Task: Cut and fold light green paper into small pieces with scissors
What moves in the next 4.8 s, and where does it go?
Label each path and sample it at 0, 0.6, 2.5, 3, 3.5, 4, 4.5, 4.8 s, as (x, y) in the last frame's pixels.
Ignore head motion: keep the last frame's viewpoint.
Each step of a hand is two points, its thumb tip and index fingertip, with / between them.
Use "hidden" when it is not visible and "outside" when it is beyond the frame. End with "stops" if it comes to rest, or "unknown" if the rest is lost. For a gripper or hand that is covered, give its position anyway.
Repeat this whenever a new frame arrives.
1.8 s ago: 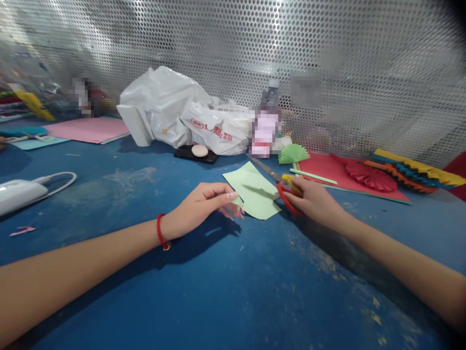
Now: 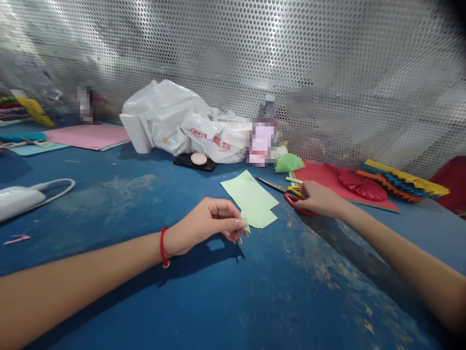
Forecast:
red and yellow scissors: (290, 193) (288, 213) (261, 254) (263, 252) stops
small light green paper piece: (245, 225) (235, 207) (221, 211) (222, 210) (225, 209) stops
left hand: (250, 223)/(244, 226) (236, 204)/(234, 206) (230, 215)/(217, 210) (230, 212)/(214, 209) (229, 212)/(214, 204) (231, 215)/(217, 208) stops
right hand: (297, 200)/(301, 197) (275, 230)/(279, 247) (264, 282)/(267, 279) (259, 278)/(270, 277) (260, 279)/(270, 275) (257, 278)/(269, 275) (255, 279)/(268, 277) (252, 273)/(271, 274)

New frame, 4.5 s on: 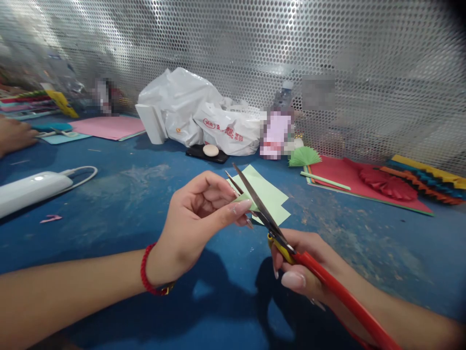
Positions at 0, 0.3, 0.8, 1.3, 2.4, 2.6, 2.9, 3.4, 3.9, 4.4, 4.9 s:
red and yellow scissors: (288, 247) (286, 246) (285, 244) (283, 245) (283, 240) (295, 198) (307, 183) (308, 185) (308, 202) stops
small light green paper piece: (245, 201) (245, 202) (245, 202) (246, 206) (248, 205) (257, 220) (247, 208) (251, 214) (260, 221) (262, 253) (263, 237)
left hand: (249, 205)/(234, 200) (248, 204)/(233, 199) (248, 207)/(235, 200) (252, 211)/(238, 203) (255, 211)/(239, 205) (256, 219)/(248, 216) (253, 205)/(249, 207) (260, 214)/(253, 212) (266, 214)/(247, 205) (274, 234)/(272, 224) (269, 223)/(262, 215)
right hand: (278, 276)/(286, 274) (273, 270)/(288, 270) (272, 270)/(291, 271) (275, 270)/(291, 272) (263, 264)/(291, 266) (283, 207)/(305, 212) (306, 191)/(315, 189) (314, 189)/(319, 194) (277, 233)/(273, 219) (280, 258)/(267, 258) (269, 245)/(266, 244)

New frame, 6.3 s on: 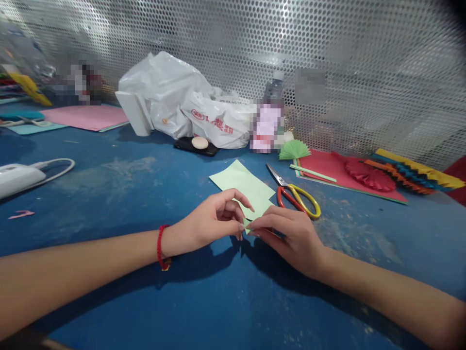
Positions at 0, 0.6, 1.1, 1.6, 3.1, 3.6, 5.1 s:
left hand: (246, 229)/(248, 210) (247, 232)/(251, 209) (251, 230)/(256, 209) (249, 231)/(254, 208) (245, 233)/(260, 211) (248, 228)/(259, 210) (250, 230)/(260, 222)
right hand: (257, 231)/(249, 232) (256, 230)/(250, 231) (251, 231)/(257, 230) (251, 234)/(252, 231) (248, 234)/(258, 231) (249, 233)/(258, 231) (248, 242)/(256, 250)

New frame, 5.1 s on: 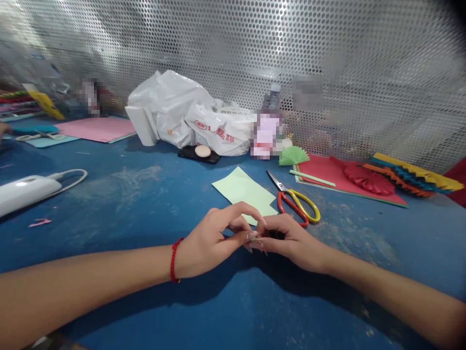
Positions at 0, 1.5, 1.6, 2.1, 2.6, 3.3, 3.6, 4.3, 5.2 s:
small light green paper piece: (253, 236) (252, 248) (252, 248) (250, 249) (251, 245) (253, 245) (251, 256) (247, 272) (251, 251)
left hand: (252, 235)/(261, 227) (259, 234)/(261, 222) (258, 233)/(261, 222) (259, 234)/(258, 225) (249, 251)/(259, 222) (250, 251)/(259, 215) (248, 264)/(261, 222) (250, 264)/(272, 235) (255, 246)/(268, 225)
right hand: (250, 247)/(257, 254) (267, 253)/(261, 252) (264, 251)/(258, 252) (259, 255)/(255, 254) (265, 255)/(257, 255) (268, 256)/(261, 256) (268, 270)/(257, 264) (259, 288)/(252, 279) (264, 258)/(254, 256)

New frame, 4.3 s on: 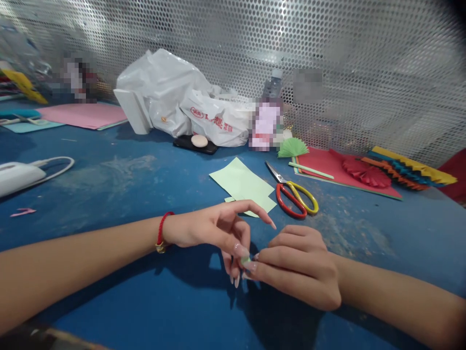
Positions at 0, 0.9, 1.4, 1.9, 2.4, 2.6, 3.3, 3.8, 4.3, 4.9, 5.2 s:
small light green paper piece: (246, 262) (249, 240) (248, 244) (249, 246) (247, 241) (246, 239) (246, 237) (246, 231) (246, 228) (247, 230) (251, 233)
left hand: (249, 253)/(272, 225) (254, 236)/(268, 215) (245, 249)/(266, 220) (249, 250)/(266, 212) (246, 239)/(263, 187) (247, 239)/(264, 192) (252, 234)/(256, 204) (251, 234)/(253, 206) (252, 226)/(251, 202) (256, 230)/(250, 208) (260, 234)/(256, 211)
right hand: (258, 277)/(251, 268) (264, 247)/(253, 246) (263, 255)/(252, 251) (264, 257)/(252, 255) (257, 249)/(252, 249) (259, 248)/(251, 248) (263, 241)/(250, 241) (257, 228)/(254, 234) (257, 234)/(250, 233) (256, 228)/(252, 234) (252, 235)/(255, 234)

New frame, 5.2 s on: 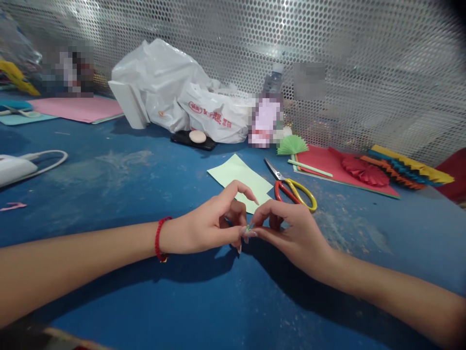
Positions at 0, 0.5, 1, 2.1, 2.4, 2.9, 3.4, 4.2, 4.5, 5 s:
small light green paper piece: (248, 229) (247, 235) (247, 243) (247, 247) hidden hidden hidden (257, 230) (256, 234) (244, 212)
left hand: (256, 231)/(253, 207) (254, 243)/(255, 203) (253, 250)/(258, 206) (251, 254)/(284, 231) (247, 255)/(301, 257) (252, 253)/(286, 227) (245, 248)/(284, 222) (261, 235)/(250, 241) (257, 239)/(250, 246) (252, 220)/(241, 229)
right hand: (249, 231)/(252, 231) (247, 236)/(251, 231) (248, 245)/(251, 250) (251, 249)/(258, 255) (255, 246)/(262, 257) (251, 247)/(250, 262) (249, 263)/(252, 264) (259, 227)/(265, 241) (257, 228)/(264, 243) (281, 187)/(289, 188)

